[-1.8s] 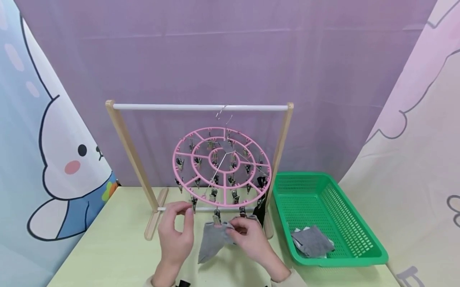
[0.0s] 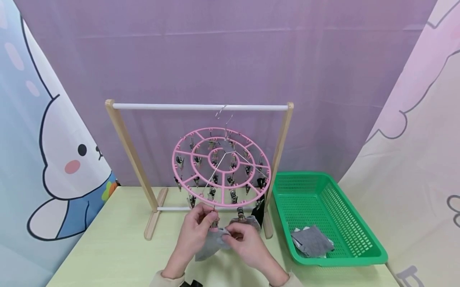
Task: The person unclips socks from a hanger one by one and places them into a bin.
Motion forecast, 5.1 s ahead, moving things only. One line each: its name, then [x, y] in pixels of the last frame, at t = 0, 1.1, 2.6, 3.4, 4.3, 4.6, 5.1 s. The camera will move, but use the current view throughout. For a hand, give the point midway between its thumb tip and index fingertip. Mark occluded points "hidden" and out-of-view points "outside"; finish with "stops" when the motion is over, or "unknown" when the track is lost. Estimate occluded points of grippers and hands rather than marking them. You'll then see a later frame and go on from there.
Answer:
gray sock: [213, 245] [252, 238] [327, 199] [322, 231] [327, 237] stops
left hand: [215, 215] [198, 208] [188, 204] stops
right hand: [220, 237] [259, 228] [343, 192] [316, 226] [279, 223] [264, 222] [240, 230]

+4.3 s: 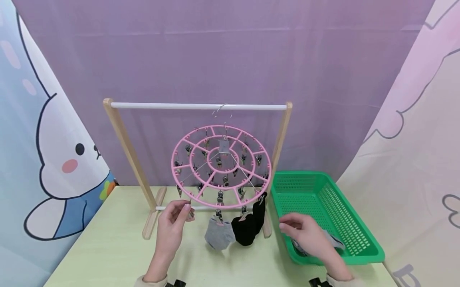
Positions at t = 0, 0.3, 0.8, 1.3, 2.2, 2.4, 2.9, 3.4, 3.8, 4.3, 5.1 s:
gray sock: [218, 234] [218, 234] [218, 234] [217, 234] [218, 241] [219, 242] [219, 244] [217, 246] [219, 244] [228, 249] [259, 236]
left hand: [188, 205] [188, 204] [188, 205] [189, 204] [197, 213] [207, 215] [220, 214] [220, 218] [219, 219] [214, 213] [205, 208]
right hand: [277, 224] [262, 223] [237, 231] [224, 233] [225, 240] [224, 241] [224, 242] [223, 242] [225, 242] [234, 247] [265, 229]

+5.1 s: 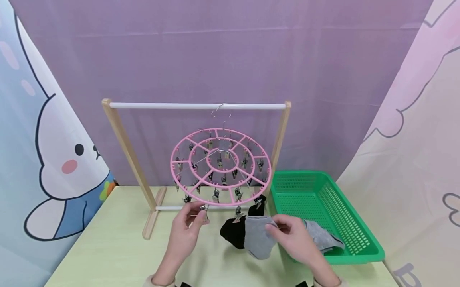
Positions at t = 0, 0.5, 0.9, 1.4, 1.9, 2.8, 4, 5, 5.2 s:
gray sock: [259, 236] [278, 224] [291, 215] [330, 192] [341, 191] [316, 220] [358, 211] stops
black sock: [234, 231] [234, 231] [234, 231] [234, 231] [234, 231] [234, 231] [234, 231] [254, 226] [254, 229]
left hand: [205, 208] [198, 207] [193, 206] stops
right hand: [265, 229] [287, 217] [306, 206] [323, 184] [340, 183] [299, 221] [250, 224] [228, 230] [229, 232]

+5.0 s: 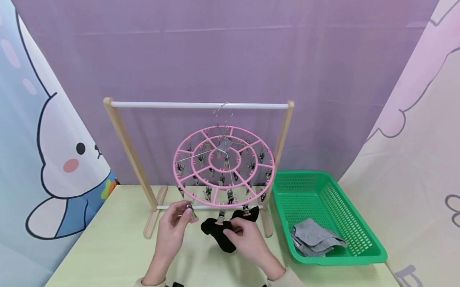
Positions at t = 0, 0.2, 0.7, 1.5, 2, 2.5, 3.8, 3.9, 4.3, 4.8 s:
black sock: [219, 234] [219, 238] [220, 243] [223, 248] [222, 248] [223, 255] [268, 238] [271, 235] [290, 218] [318, 202]
left hand: [190, 206] [189, 205] [192, 210] [224, 217] [224, 221] [220, 219] [204, 211] stops
right hand: [223, 231] [223, 233] [224, 239] [223, 242] [222, 244] [221, 249] [275, 234] [281, 231] [303, 213] [328, 200]

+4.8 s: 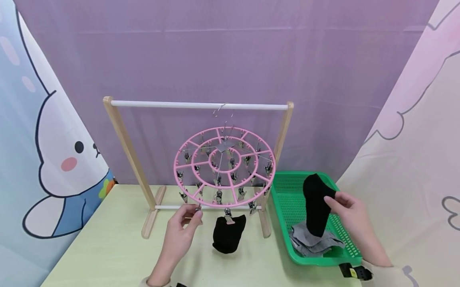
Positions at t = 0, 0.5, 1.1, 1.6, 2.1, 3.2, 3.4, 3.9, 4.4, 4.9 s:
black sock: [317, 203] [337, 205] [303, 230] [324, 233] stops
black sock: [228, 234] [228, 234] [228, 234] [228, 234] [228, 234] [223, 236] [223, 237] [225, 241] [225, 245] [227, 249]
left hand: [200, 211] [200, 211] [200, 212] [200, 212] [199, 211] [200, 212] [201, 211] [200, 208] [199, 212] [224, 213]
right hand: [325, 199] [339, 202] [302, 231] [287, 223] [265, 223] [231, 232] [228, 230] [225, 229] [225, 232] [226, 235]

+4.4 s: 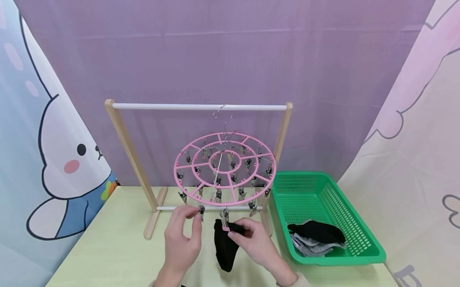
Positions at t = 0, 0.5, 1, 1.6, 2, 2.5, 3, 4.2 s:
black sock: [226, 245] [228, 249] [228, 249] [225, 248] [238, 252] [261, 242] [287, 228] hidden
left hand: [199, 213] [224, 213] [225, 216] [224, 219] [221, 216] [220, 215] [215, 212] unknown
right hand: [226, 232] [227, 235] [228, 234] [229, 235] [238, 239] [262, 230] [290, 214] unknown

